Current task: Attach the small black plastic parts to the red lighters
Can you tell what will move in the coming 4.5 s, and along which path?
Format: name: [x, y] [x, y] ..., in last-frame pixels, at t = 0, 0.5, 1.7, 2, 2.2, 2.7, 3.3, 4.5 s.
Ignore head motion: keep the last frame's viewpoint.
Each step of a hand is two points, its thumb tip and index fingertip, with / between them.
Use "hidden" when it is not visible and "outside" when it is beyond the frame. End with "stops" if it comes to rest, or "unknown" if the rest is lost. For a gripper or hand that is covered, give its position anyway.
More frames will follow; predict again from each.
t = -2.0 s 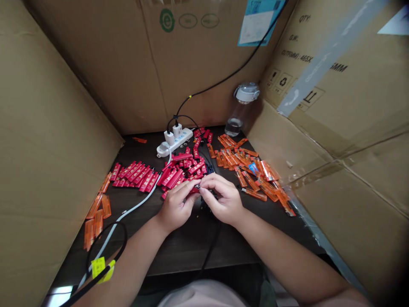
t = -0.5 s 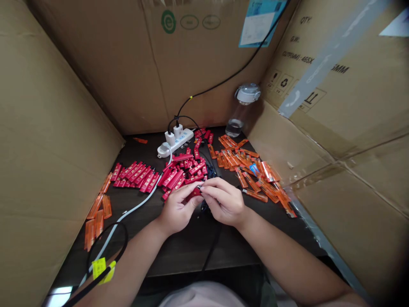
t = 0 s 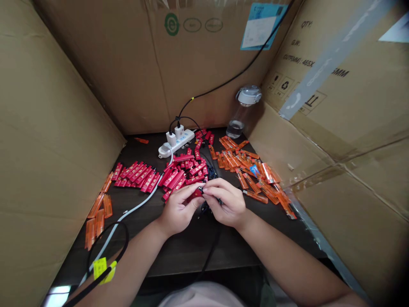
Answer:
red lighter: [194, 194] [194, 194] [177, 178] [188, 187] [188, 188] [188, 187] [193, 189] [177, 182]
small black plastic part: hidden hidden hidden [211, 188] [208, 187] [205, 182] [202, 184] hidden
left hand: [203, 198]/[205, 184] [203, 197]/[205, 185] [187, 177]/[188, 176] [198, 188]/[200, 184] [197, 189]/[199, 182] [196, 187]/[199, 183] [197, 191]/[200, 183] [187, 178]/[187, 188]
right hand: [207, 196]/[202, 194] [206, 197]/[199, 195] [215, 212]/[219, 215] [211, 187]/[209, 189] [209, 186]/[205, 186] [208, 182]/[205, 179] [205, 188]/[203, 179] [209, 186]/[207, 187]

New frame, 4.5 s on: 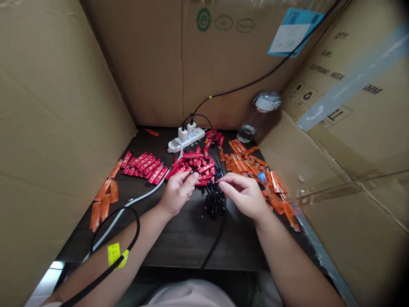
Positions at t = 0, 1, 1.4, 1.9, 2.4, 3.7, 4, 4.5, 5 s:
red lighter: [187, 177] [183, 185] [184, 186] [184, 189] [196, 197] [200, 195] [199, 196] [198, 197] [192, 193]
small black plastic cap: hidden hidden hidden hidden [213, 189] [208, 186] [208, 185] [205, 184] [202, 183]
left hand: [198, 174]/[196, 184] [190, 175]/[187, 187] [190, 174]/[187, 187] [191, 174]/[189, 188] [204, 181]/[204, 196] [206, 182]/[208, 198] [207, 181]/[207, 197] [207, 183]/[204, 198] [198, 176]/[200, 194]
right hand: [219, 186]/[216, 186] [219, 217]/[211, 217] [218, 214]/[209, 218] [211, 212]/[208, 214] [217, 191]/[217, 187] [210, 188]/[204, 186] [209, 189]/[203, 184] [206, 191]/[197, 189] [209, 188]/[205, 181]

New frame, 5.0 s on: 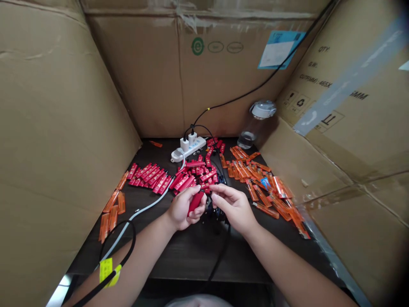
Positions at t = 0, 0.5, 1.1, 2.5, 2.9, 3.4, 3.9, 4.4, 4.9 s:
red lighter: [196, 201] [182, 186] [169, 172] [173, 170] stops
red lighter: hidden hidden hidden [188, 183] [189, 184] [196, 193] [196, 192] [196, 193] [200, 194]
small black plastic part with wire: hidden hidden hidden hidden hidden [209, 194] [212, 196] [215, 188] [215, 187]
left hand: [201, 185]/[204, 203] [174, 174]/[172, 176] [171, 173]/[170, 168] [198, 182]/[195, 184] [197, 185]/[196, 184] [209, 193]/[207, 198] [209, 194]/[207, 203] [205, 188]/[209, 193] [210, 195]/[210, 188]
right hand: [212, 196]/[208, 189] [214, 193]/[210, 190] [216, 191]/[213, 188] [213, 211]/[210, 212] [208, 221]/[203, 222] [216, 197]/[208, 194] [213, 199]/[213, 194] [219, 188]/[218, 187] [218, 188]/[218, 187]

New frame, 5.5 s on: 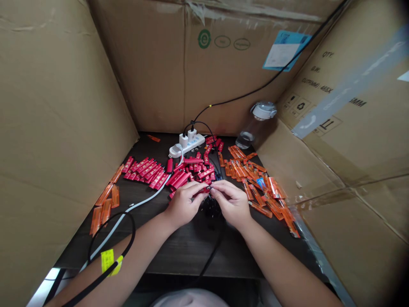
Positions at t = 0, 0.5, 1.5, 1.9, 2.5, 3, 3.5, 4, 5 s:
red lighter: [200, 193] [201, 193] [204, 195] [205, 195] [205, 196] [206, 195] [206, 195] [206, 195] [181, 177]
left hand: [206, 193]/[210, 186] [211, 197]/[213, 188] [212, 198]/[217, 192] [211, 197]/[217, 196] [210, 199]/[216, 200] [211, 198]/[216, 198] [211, 198]/[218, 193] [211, 199]/[219, 192] [189, 174]/[190, 173]
right hand: [213, 190]/[208, 190] [215, 194]/[212, 192] [216, 196]/[216, 199] [216, 194]/[215, 198] [216, 194]/[215, 200] [216, 194]/[213, 198] [217, 197]/[214, 194] [216, 200]/[212, 195] [205, 212]/[202, 207]

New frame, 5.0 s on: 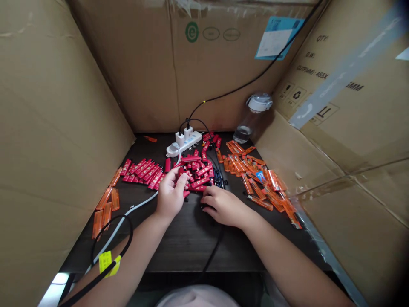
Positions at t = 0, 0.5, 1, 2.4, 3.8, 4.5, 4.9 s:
red lighter: [178, 177] [177, 173] [182, 177] [193, 188] [199, 192] [199, 193] [194, 188]
small black plastic part: hidden hidden hidden [209, 196] [209, 186] [208, 187] [203, 181]
left hand: [186, 173]/[187, 171] [184, 173]/[184, 170] [190, 177]/[189, 173] [201, 187]/[201, 181] [206, 193]/[208, 185] [207, 195]/[209, 186] [205, 188]/[205, 184]
right hand: [205, 209]/[202, 204] [210, 207]/[209, 204] [205, 205]/[208, 204] [209, 195]/[214, 192] [213, 190]/[208, 187] [212, 191]/[207, 189] [211, 193]/[206, 184]

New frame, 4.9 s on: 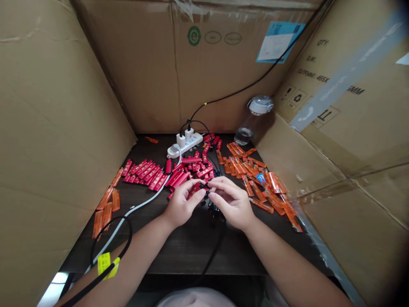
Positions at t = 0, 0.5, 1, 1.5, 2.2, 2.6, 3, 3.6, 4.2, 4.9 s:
red lighter: [194, 189] [176, 189] [180, 196] [183, 192] [193, 195] [194, 195] [197, 194] [199, 198] [201, 204] [203, 210]
small black plastic cap: hidden hidden hidden hidden [211, 184] [208, 188] [206, 191] [208, 197] [210, 203] [211, 208]
left hand: [205, 189]/[206, 185] [182, 177]/[182, 187] [182, 176]/[188, 193] [185, 174]/[193, 190] [197, 179]/[203, 193] [199, 183]/[205, 197] [208, 198]/[208, 188] [210, 203]/[208, 195] [213, 212]/[210, 206] [216, 217]/[209, 213]
right hand: [212, 194]/[207, 186] [197, 204]/[192, 198] [186, 204]/[189, 199] [199, 191]/[198, 192] [217, 186]/[213, 179] [212, 192]/[208, 184] [211, 195]/[201, 188] [210, 198]/[203, 194] [213, 205]/[211, 202] [213, 209]/[214, 205]

